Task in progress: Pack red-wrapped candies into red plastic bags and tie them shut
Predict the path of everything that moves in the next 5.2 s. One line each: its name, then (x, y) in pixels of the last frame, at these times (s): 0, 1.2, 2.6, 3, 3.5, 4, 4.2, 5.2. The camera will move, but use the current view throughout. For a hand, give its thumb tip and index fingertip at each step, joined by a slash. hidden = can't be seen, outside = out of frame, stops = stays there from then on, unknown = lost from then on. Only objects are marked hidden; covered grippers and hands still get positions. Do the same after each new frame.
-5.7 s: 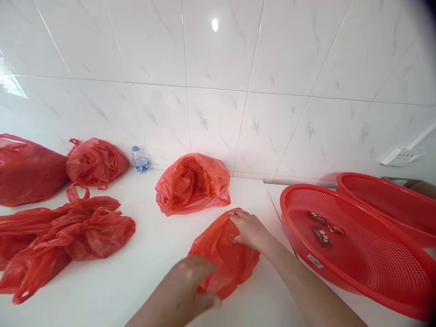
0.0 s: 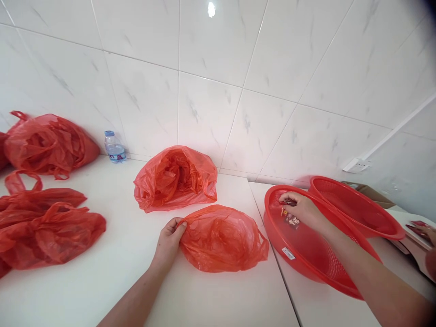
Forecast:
red plastic bag: (222, 239) (220, 245) (227, 233) (226, 220) (222, 218) (209, 229) (208, 232) (216, 235)
red-wrapped candies: (290, 212) (217, 241) (213, 243) hidden hidden hidden hidden hidden
left hand: (188, 222)/(186, 226) (184, 222)/(186, 226) (181, 232)/(179, 220) (171, 210)/(169, 209) (165, 207)/(172, 210) (167, 244)/(157, 215) (174, 243)/(169, 219) (196, 213)/(196, 221)
right hand: (289, 202)/(281, 203) (248, 251)/(258, 229) (256, 252)/(263, 217) (266, 212)/(264, 207) (278, 197)/(270, 194) (245, 236)/(242, 204) (226, 250)/(223, 215) (232, 216)/(228, 214)

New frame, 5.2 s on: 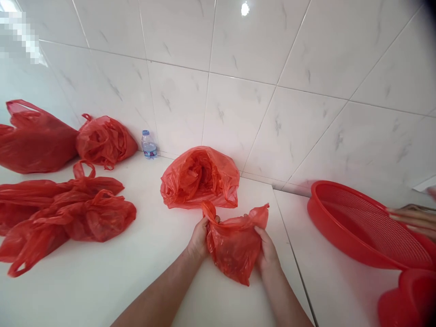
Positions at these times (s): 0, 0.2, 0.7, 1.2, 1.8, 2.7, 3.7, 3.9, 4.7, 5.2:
red plastic bag: (234, 243) (233, 246) (233, 247) (233, 253) (223, 270) (226, 272) (226, 262) (229, 261) (234, 257) (233, 234)
left hand: (216, 215)/(214, 224) (212, 213)/(209, 224) (213, 215)/(215, 220) (219, 217)/(219, 218) (228, 229)/(222, 230) (231, 233)/(230, 215) (227, 230)/(224, 225) (230, 235)/(230, 232) (223, 239)/(237, 241) (207, 216)/(209, 221)
right hand: (254, 225)/(249, 222) (253, 224)/(251, 227) (256, 225)/(246, 222) (264, 219)/(253, 236) (237, 237)/(223, 225) (232, 231)/(229, 230) (232, 240)/(234, 226) (237, 237)/(236, 233) (252, 226)/(242, 226) (261, 225)/(266, 219)

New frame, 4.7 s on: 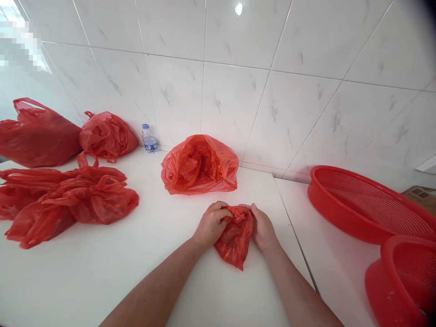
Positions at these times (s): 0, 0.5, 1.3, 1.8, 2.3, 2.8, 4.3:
red plastic bag: (234, 236) (233, 216) (211, 214) (128, 180) (141, 187) stops
red plastic bag: hidden hidden hidden hidden hidden (191, 163) (237, 206)
left hand: (224, 220)/(237, 221) (207, 198)/(209, 203) (215, 224)/(219, 214) (136, 185)/(139, 177) (197, 177)/(202, 162) (186, 170)/(187, 155) (206, 208)/(204, 205)
right hand: (251, 205)/(241, 207) (260, 206)/(265, 201) (236, 223)/(232, 219) (236, 218)/(232, 218) (238, 217)/(232, 217) (238, 217)/(232, 218) (264, 205)/(266, 203)

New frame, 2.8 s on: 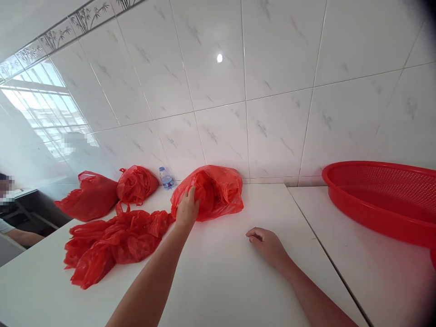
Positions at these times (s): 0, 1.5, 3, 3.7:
red plastic bag: (200, 193) (248, 227) (253, 233) (259, 285)
left hand: (196, 200)/(195, 187) (218, 234)/(216, 231) (222, 244)/(218, 226) (226, 247)/(232, 247)
right hand: (253, 238)/(248, 240) (276, 221)/(278, 218) (273, 218)/(274, 222) (255, 234)/(255, 232)

